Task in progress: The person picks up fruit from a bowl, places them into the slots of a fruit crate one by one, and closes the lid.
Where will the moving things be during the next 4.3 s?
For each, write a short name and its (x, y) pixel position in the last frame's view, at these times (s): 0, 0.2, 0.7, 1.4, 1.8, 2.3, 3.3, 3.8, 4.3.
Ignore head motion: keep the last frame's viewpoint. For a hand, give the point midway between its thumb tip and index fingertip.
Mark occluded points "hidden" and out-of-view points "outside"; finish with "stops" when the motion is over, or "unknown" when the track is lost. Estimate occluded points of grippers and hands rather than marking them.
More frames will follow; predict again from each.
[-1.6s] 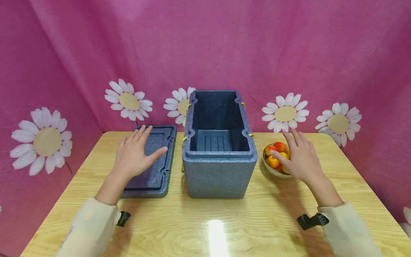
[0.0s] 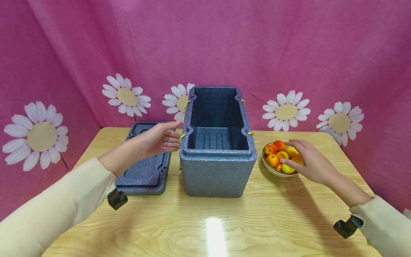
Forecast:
yellow lemon: (288, 168) (288, 168) (288, 168) (288, 168) (288, 168) (287, 167) (285, 167) (285, 160) (282, 153)
right hand: (282, 151) (283, 152) (283, 150) (283, 151) (285, 156) (285, 164) (284, 166) (284, 159) (281, 151)

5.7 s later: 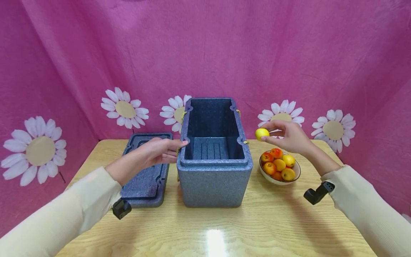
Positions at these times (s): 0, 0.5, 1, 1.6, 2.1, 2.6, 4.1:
yellow lemon: (262, 134) (256, 127) (250, 119) (234, 111) (227, 108) (223, 106) (204, 99)
right hand: (261, 134) (256, 127) (250, 119) (236, 111) (228, 108) (224, 107) (205, 99)

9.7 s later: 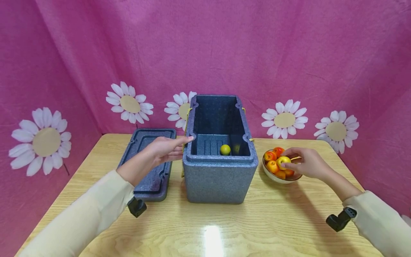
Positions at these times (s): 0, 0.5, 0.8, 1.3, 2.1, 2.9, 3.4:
yellow lemon: (284, 163) (279, 155) (275, 149) (266, 139) (259, 125) (251, 112) (240, 105)
right hand: (281, 160) (275, 152) (272, 148) (264, 138) (257, 124) (249, 111) (238, 104)

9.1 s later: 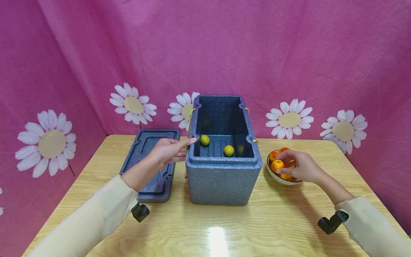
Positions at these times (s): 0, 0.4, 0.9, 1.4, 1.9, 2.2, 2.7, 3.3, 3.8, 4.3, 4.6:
small orange-red apple: (277, 166) (276, 162) (274, 157) (274, 153) (272, 144) (270, 135) (262, 118) (254, 115) (248, 109) (241, 103) (233, 97)
right hand: (276, 165) (275, 161) (273, 155) (272, 151) (270, 144) (268, 135) (261, 119) (253, 115) (248, 110) (240, 103) (234, 98)

